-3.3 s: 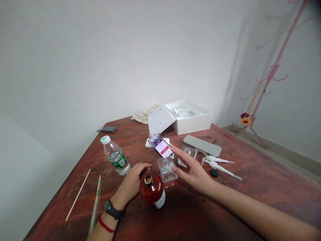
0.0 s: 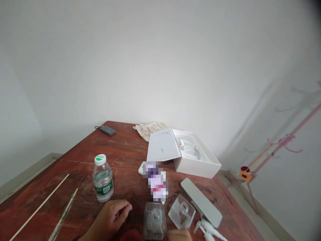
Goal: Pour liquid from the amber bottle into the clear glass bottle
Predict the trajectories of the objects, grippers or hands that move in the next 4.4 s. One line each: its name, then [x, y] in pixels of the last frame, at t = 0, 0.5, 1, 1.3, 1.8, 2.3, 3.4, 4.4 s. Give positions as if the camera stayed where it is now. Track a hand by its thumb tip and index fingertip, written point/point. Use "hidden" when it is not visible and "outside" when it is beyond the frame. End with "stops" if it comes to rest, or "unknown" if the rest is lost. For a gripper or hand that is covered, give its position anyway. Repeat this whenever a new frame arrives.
amber glass bottle: [132, 236] [132, 236] [132, 236] [132, 236] [132, 236] [132, 236] outside outside
left hand: [130, 205]/[129, 217] [130, 207]/[130, 218] [130, 207]/[131, 218] [130, 208]/[130, 219] [137, 218]/[144, 203] [136, 229]/[149, 211] [133, 234]/[151, 221] [135, 240]/[151, 221]

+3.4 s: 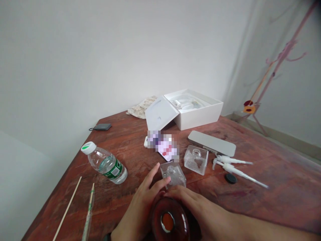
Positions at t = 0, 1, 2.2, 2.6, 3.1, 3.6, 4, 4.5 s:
left hand: [158, 196]/[169, 179] [162, 199]/[170, 179] [162, 195]/[168, 180] [160, 193]/[168, 179] [160, 191]/[166, 181] [163, 190]/[163, 182] [159, 191]/[158, 174] [161, 190]/[153, 167]
right hand: outside/[159, 201] outside/[161, 207] outside/[161, 207] outside/[160, 204] outside/[158, 201] outside/[160, 200] outside/[163, 199] outside/[166, 204]

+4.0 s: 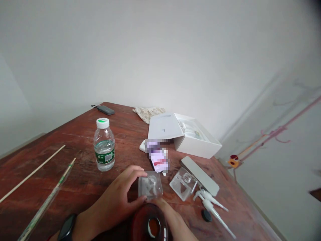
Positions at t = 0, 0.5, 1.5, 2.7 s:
left hand: [141, 195]/[148, 178] [141, 195]/[145, 170] stops

